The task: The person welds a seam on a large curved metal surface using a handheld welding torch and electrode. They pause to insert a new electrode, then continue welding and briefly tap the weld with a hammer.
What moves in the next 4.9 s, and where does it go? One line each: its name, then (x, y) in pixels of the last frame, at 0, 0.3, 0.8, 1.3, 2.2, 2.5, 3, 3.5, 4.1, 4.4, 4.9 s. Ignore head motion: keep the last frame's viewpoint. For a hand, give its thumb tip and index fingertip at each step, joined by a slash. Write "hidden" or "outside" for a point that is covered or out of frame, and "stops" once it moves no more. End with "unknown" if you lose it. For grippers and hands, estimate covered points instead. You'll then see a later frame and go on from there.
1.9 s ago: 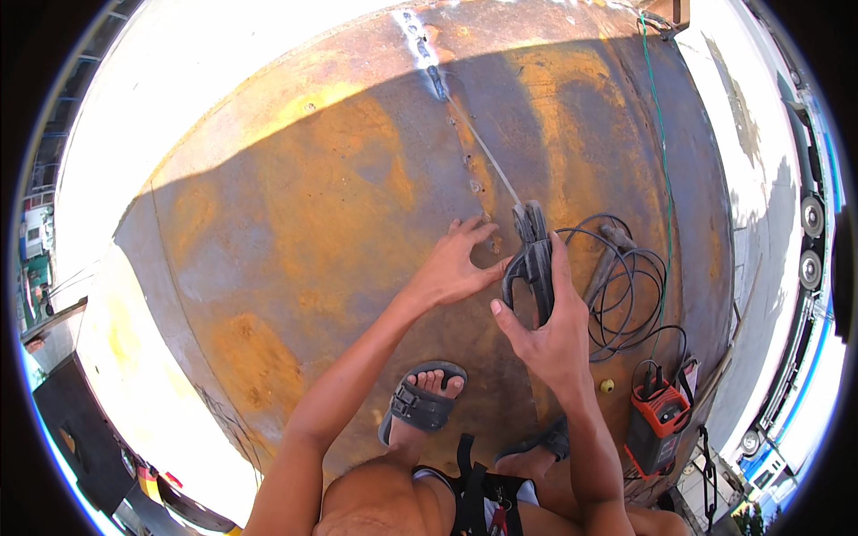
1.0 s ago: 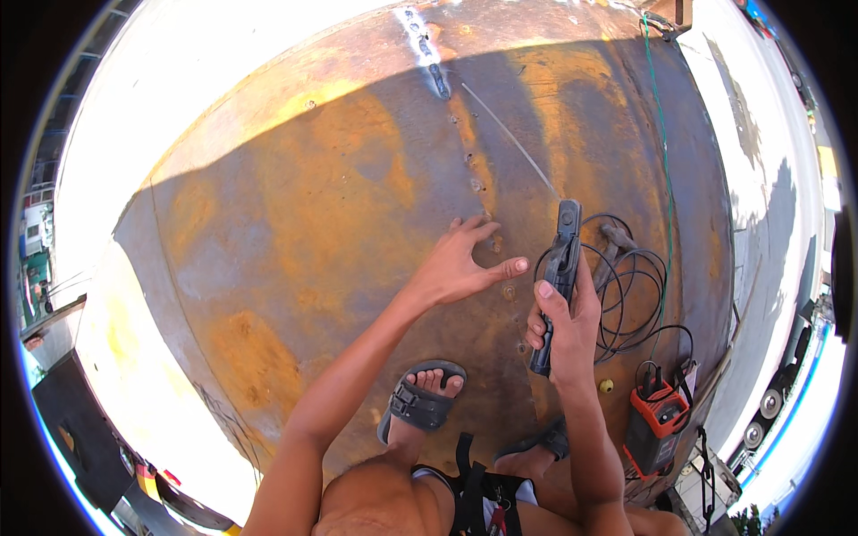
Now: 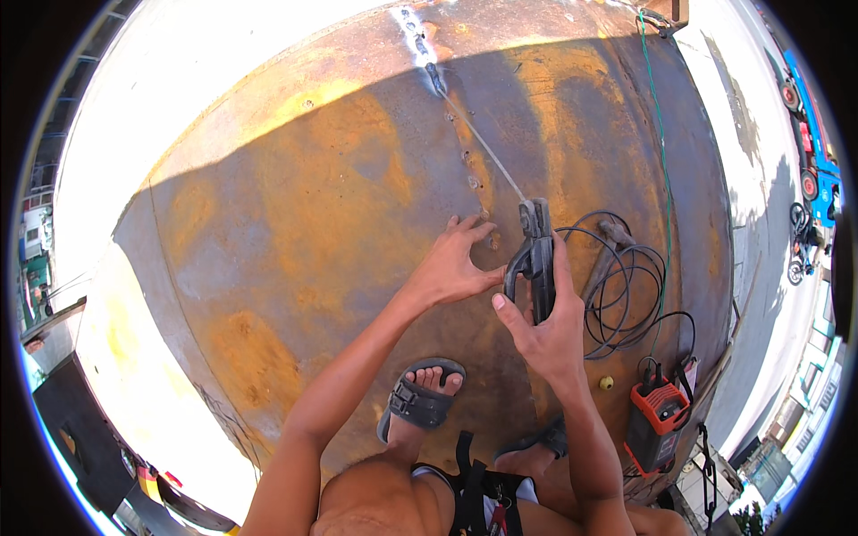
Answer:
left hand: (505, 279)/(490, 225) (505, 276)/(491, 223) (508, 280)/(492, 226) (507, 289)/(491, 227) (509, 289)/(490, 226) (510, 286)/(491, 226) (515, 285)/(492, 228) (516, 284)/(493, 227) (505, 281)/(494, 229) (506, 286)/(493, 230) (504, 298)/(497, 237)

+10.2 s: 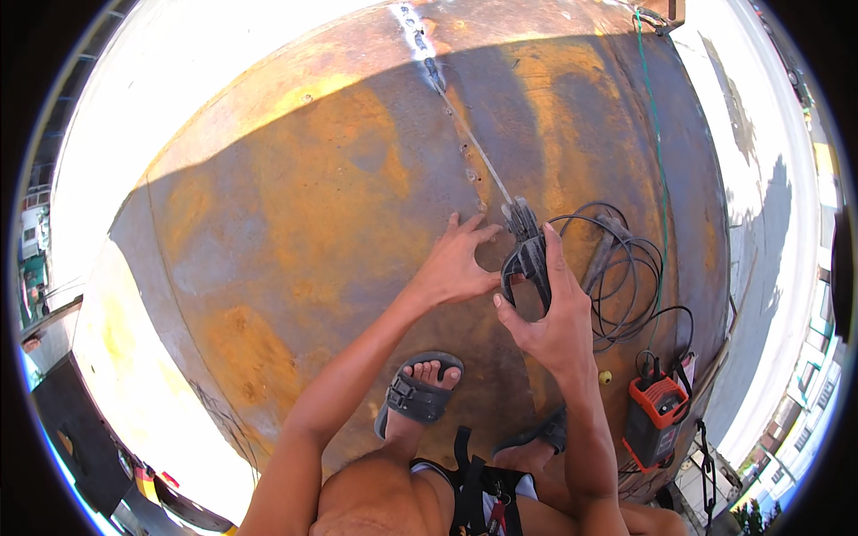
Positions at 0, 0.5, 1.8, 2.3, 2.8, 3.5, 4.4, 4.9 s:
black electrode holder with welding rod: (530, 251) (529, 249) (555, 261) (527, 235) (523, 228) (530, 245) (538, 246) (536, 248)
right hand: (502, 301)/(546, 223) (500, 298)/(548, 221) (526, 288)/(556, 233) (509, 284)/(544, 202) (506, 277)/(543, 195) (509, 296)/(550, 214) (505, 294)/(553, 223) (506, 297)/(551, 224)

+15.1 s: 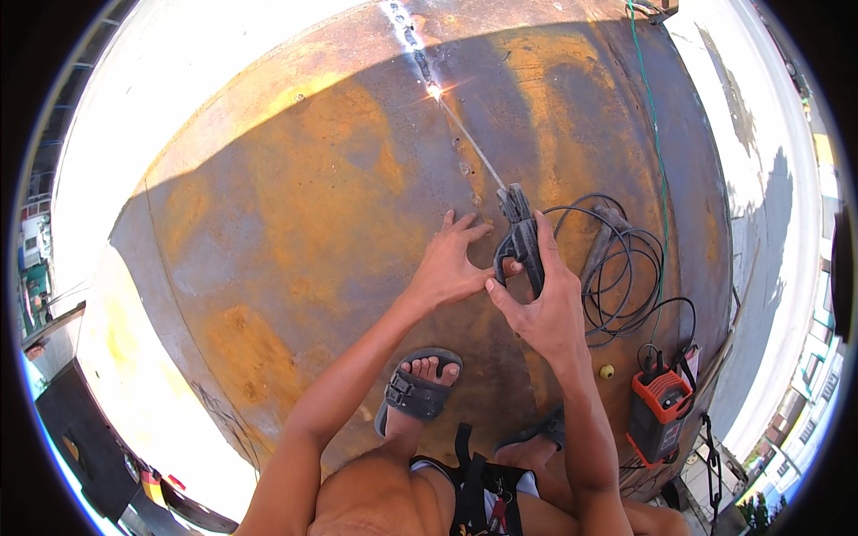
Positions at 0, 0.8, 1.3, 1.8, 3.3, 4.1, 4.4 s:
black electrode holder with welding rod: (523, 237) (529, 240) (536, 242) (479, 264) (372, 230) (398, 224) (411, 232)
orange and black portable welding machine: (660, 414) (660, 414) (660, 414) (660, 414) (660, 414) (660, 393) (667, 403)
right hand: (495, 285)/(540, 212) (497, 288)/(546, 215) (493, 284)/(552, 212) (681, 315)/(697, 296) (697, 379)/(696, 382) (650, 430)/(685, 388) (658, 439)/(697, 398)

